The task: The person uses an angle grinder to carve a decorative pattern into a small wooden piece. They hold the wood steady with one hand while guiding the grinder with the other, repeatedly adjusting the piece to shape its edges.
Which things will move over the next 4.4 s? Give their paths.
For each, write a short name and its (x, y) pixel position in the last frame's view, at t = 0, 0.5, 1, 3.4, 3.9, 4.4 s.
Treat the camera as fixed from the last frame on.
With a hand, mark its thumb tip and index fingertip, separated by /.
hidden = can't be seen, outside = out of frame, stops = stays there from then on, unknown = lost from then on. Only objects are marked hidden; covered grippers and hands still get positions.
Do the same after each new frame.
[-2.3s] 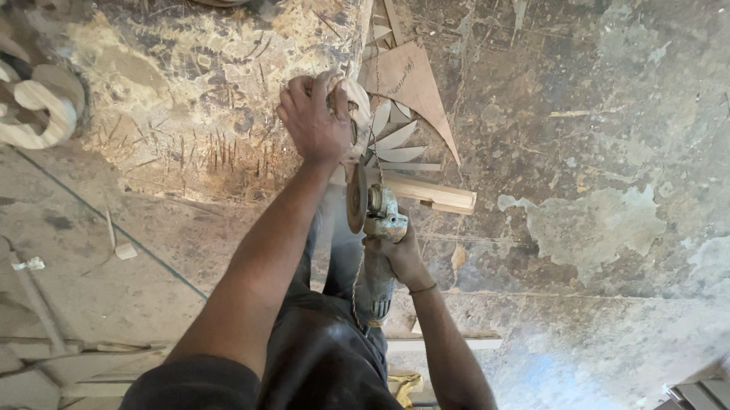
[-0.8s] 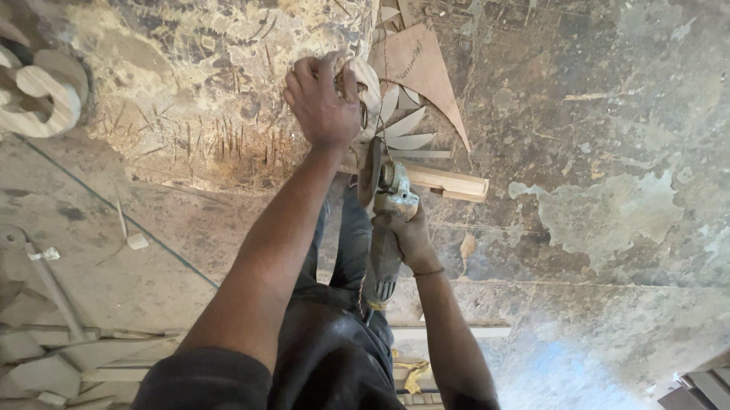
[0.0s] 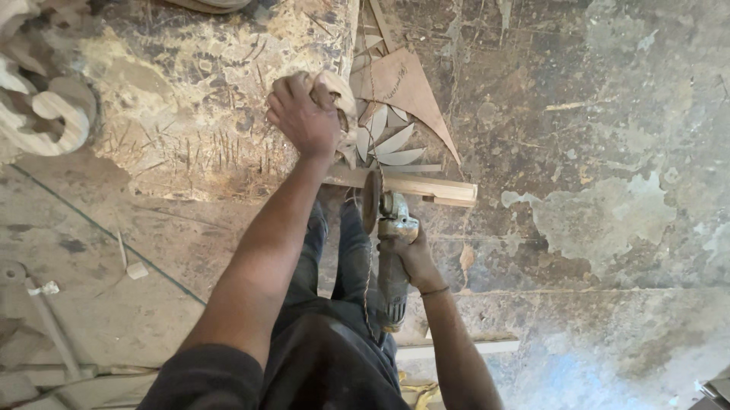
angle grinder: (392, 241) (402, 237) (391, 220) (387, 206) (394, 183) (398, 212)
small carved wooden scroll piece: (338, 108) (339, 128) (336, 128) (324, 135) hidden hidden
left hand: (319, 74)/(304, 72) (338, 99)/(313, 84) (335, 104)/(310, 87) (307, 132)/(314, 113) unknown
right hand: (385, 243)/(396, 215) (395, 237)/(403, 215) (382, 223)/(394, 194) (375, 196)/(388, 175) (395, 194)/(421, 173) (389, 211)/(409, 189)

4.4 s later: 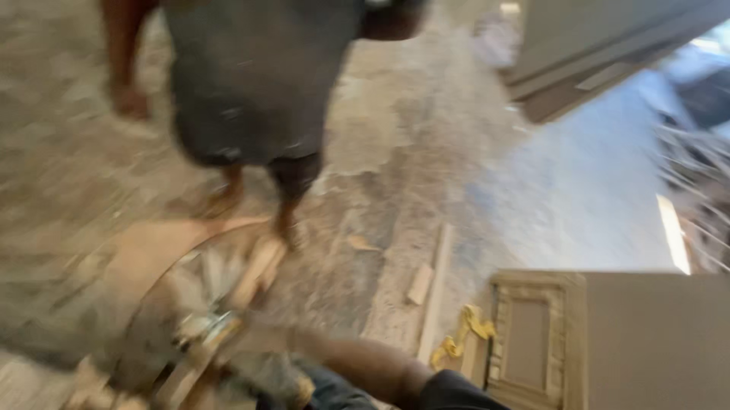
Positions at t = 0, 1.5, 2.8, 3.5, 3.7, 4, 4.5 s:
angle grinder: (228, 344) (177, 352) (176, 364) (206, 330) (224, 316) (224, 274) (182, 290)
small carved wooden scroll piece: hidden (94, 393) (108, 387) (104, 386) (88, 406) outside outside
right hand: (218, 358)/(212, 323) (157, 372)/(134, 341) (155, 374)/(145, 351) (187, 346)/(165, 322) (204, 322)/(195, 313) (207, 273)/(196, 273) (153, 301)/(134, 297)

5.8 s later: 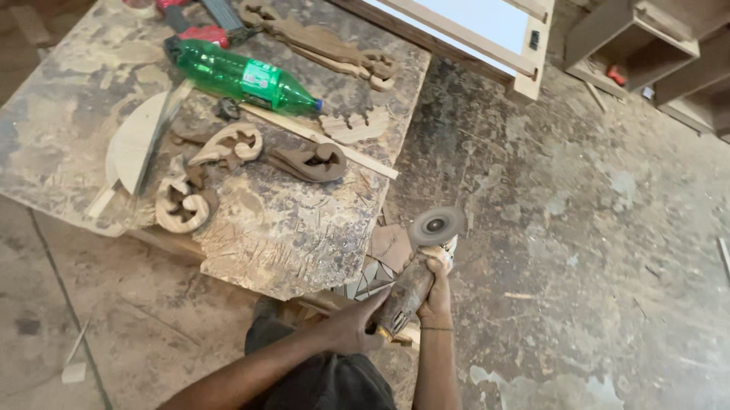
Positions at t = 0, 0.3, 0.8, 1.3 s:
angle grinder: (416, 277) (386, 257) (302, 243) (294, 237)
left hand: (387, 336)/(390, 285) (401, 308)/(384, 283) (337, 273)/(316, 270) (329, 259)/(282, 257)
right hand: (430, 260)/(416, 251) (389, 247)/(376, 243) (415, 326)/(414, 318) unknown

